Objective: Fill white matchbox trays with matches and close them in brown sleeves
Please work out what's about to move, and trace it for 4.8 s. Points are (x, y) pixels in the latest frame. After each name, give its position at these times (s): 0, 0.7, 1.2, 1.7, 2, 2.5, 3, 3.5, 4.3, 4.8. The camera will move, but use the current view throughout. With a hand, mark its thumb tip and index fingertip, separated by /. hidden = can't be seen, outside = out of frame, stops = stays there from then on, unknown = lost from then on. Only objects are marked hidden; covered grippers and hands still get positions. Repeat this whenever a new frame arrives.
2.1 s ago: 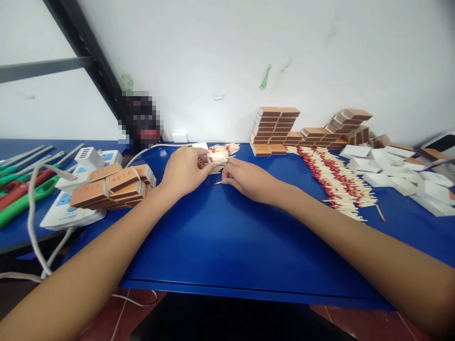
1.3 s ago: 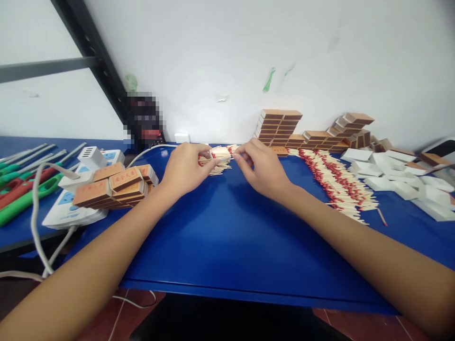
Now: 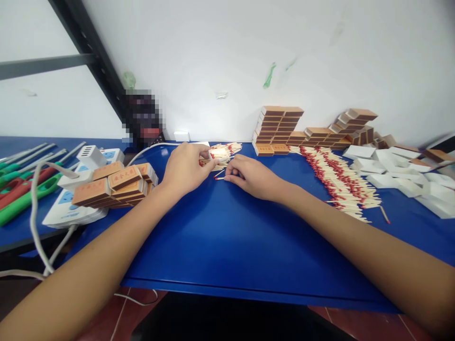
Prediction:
white matchbox tray: (220, 155) (229, 165) (219, 155) (220, 151) (220, 153) (229, 166) (213, 147) (216, 148) (218, 153) (224, 161)
red-tipped match: (221, 178) (232, 159) hidden hidden hidden hidden hidden hidden hidden hidden
red-tipped match: hidden hidden (219, 176) (220, 174) (219, 175) (230, 162) hidden hidden hidden hidden
red-tipped match: hidden hidden hidden hidden hidden hidden (205, 177) (213, 173) (215, 175) (219, 173)
left hand: (215, 161)/(212, 160) (227, 169)/(224, 165) (213, 156)/(210, 152) (213, 157)/(211, 154) (215, 159)/(211, 156) (227, 171)/(225, 164) (210, 152)/(208, 149) (211, 154)/(209, 150) (212, 156)/(209, 151) (220, 168)/(216, 163)
right hand: (227, 177)/(229, 178) (236, 160)/(237, 162) (225, 174)/(222, 174) (222, 173)/(219, 174) (223, 173)/(225, 174) (233, 162)/(235, 163) (215, 179)/(212, 176) (219, 174)/(221, 176) (222, 171)/(222, 175) (238, 158)/(238, 160)

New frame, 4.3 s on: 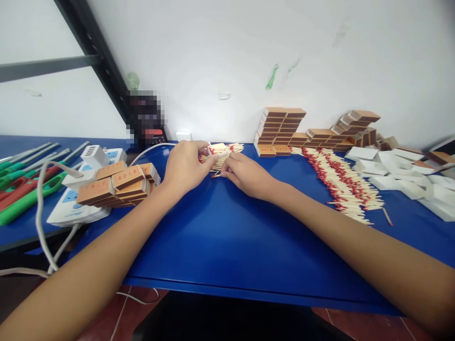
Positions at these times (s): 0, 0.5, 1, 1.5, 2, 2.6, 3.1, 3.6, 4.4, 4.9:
white matchbox tray: (220, 152) (227, 161) (229, 161) (231, 166) (221, 153) (216, 147) (217, 148) (217, 150) (232, 162) (218, 148)
red-tipped match: hidden hidden hidden hidden hidden hidden (215, 176) (217, 179) (236, 150) hidden
left hand: (214, 156)/(211, 151) (222, 168)/(219, 163) (227, 167)/(224, 164) (228, 170)/(225, 167) (214, 156)/(211, 150) (212, 151)/(209, 147) (213, 152)/(210, 147) (214, 154)/(211, 148) (228, 167)/(228, 159) (214, 152)/(212, 146)
right hand: (224, 171)/(224, 175) (240, 158)/(241, 160) (238, 160)/(240, 160) (237, 163)/(241, 164) (226, 176)/(220, 177) (214, 173)/(210, 176) (217, 175)/(217, 176) (218, 176)/(221, 178) (235, 153)/(234, 157) (221, 170)/(224, 171)

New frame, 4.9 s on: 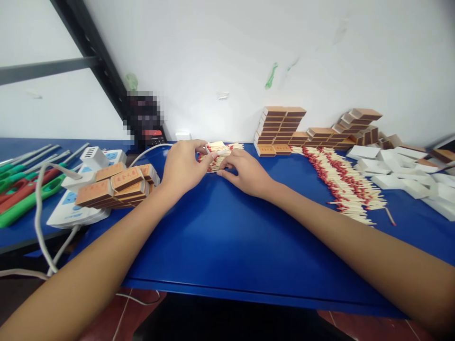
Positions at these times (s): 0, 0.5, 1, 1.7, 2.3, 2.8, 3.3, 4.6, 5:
white matchbox tray: (217, 150) (220, 155) (228, 166) (219, 153) (219, 154) (219, 153) (220, 157) (237, 176) (241, 186)
red-tipped match: hidden (222, 176) (230, 161) hidden hidden hidden hidden hidden hidden
red-tipped match: hidden hidden hidden hidden hidden (218, 174) (230, 166) hidden hidden
left hand: (213, 154)/(210, 148) (213, 158)/(211, 153) (225, 171)/(224, 164) (214, 157)/(211, 151) (214, 158)/(211, 152) (214, 157)/(211, 152) (216, 164)/(216, 159) (233, 180)/(229, 178) (239, 193)/(235, 183)
right hand: (220, 171)/(223, 172) (227, 174)/(230, 177) (236, 161)/(238, 164) (229, 168)/(230, 169) (229, 170)/(229, 172) (224, 172)/(226, 173) (236, 166)/(239, 169) (269, 140)/(268, 145) (290, 137)/(287, 140)

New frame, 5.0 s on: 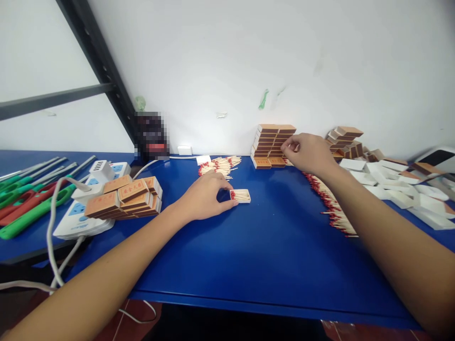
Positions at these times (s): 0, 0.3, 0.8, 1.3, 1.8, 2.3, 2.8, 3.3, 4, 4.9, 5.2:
white matchbox tray: (240, 196) (240, 196) (241, 196) (240, 194) (239, 193) (238, 190) (237, 189) (238, 184) (243, 177) (249, 179) (241, 192)
brown matchbox sleeve: (311, 145) (312, 145) (312, 144) (312, 141) (268, 185) (259, 187) (257, 189) (260, 184) (275, 172) (277, 172) (267, 181)
left hand: (238, 203)/(234, 194) (238, 203)/(234, 194) (240, 204)/(234, 196) (239, 202)/(234, 194) (238, 199)/(232, 192) (235, 196)/(231, 194) (234, 193)/(234, 187) (234, 188)/(233, 182) (243, 181)/(236, 175) (252, 185)/(245, 177) (256, 191)/(247, 191)
right hand: (285, 150)/(282, 153) (301, 142)/(299, 145) (301, 147)/(306, 145) (301, 145)/(319, 137) (263, 197)/(265, 179) (251, 198)/(262, 188) (254, 198)/(254, 189) (255, 195)/(256, 184) (262, 170)/(262, 173) (273, 162)/(265, 175) (263, 170)/(257, 180)

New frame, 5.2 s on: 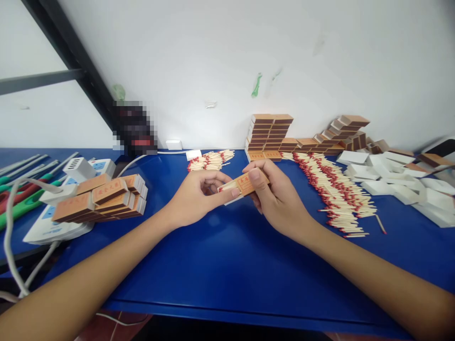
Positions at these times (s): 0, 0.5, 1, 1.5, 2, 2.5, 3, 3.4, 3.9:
white matchbox tray: (229, 191) (229, 192) (233, 191) (232, 185) (236, 180) hidden hidden hidden hidden
brown matchbox sleeve: (248, 183) (247, 183) (248, 181) (250, 179) (255, 175) (238, 184) (238, 183) (259, 151) (258, 153)
left hand: (244, 191)/(236, 190) (242, 189)/(234, 190) (243, 181)/(226, 204) (249, 185)/(233, 203) (245, 193)/(238, 171) (241, 195)/(242, 166) (230, 193)/(234, 157) (213, 175)/(214, 157) (213, 177)/(213, 164)
right hand: (250, 168)/(247, 178) (250, 167)/(247, 176) (253, 164)/(249, 174) (255, 162)/(252, 176) (256, 158)/(252, 174) (240, 178)/(230, 174) (231, 191)/(230, 188) (253, 160)/(256, 149) (260, 158)/(257, 153)

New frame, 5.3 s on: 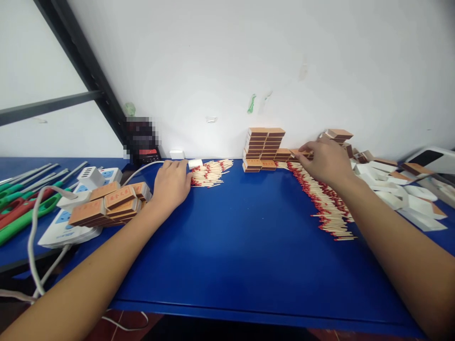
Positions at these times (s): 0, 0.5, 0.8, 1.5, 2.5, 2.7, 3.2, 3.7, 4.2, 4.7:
white matchbox tray: (196, 163) (196, 163) (194, 163) (193, 159) (238, 228) (235, 228) (234, 227) (232, 226) (226, 213) (222, 206)
red-tipped match: hidden hidden hidden hidden (198, 189) (197, 189) (198, 189) (207, 194) (231, 193) (226, 205)
left hand: (190, 173)/(188, 167) (187, 168)/(190, 166) (188, 171)/(188, 167) (187, 166)/(189, 167) (233, 239)/(240, 225) (231, 239)/(237, 226) (230, 237)/(237, 225) (228, 235)/(234, 225) (221, 222)/(228, 212) (218, 215)/(223, 195)
right hand: (296, 154)/(299, 154) (295, 154)/(294, 156) (294, 156)/(293, 158) (275, 161)/(273, 164) (207, 187)/(206, 189) (203, 188)/(202, 188) (199, 188)/(199, 190) (212, 193)/(213, 196) (233, 191)/(235, 194) (231, 201)/(231, 205)

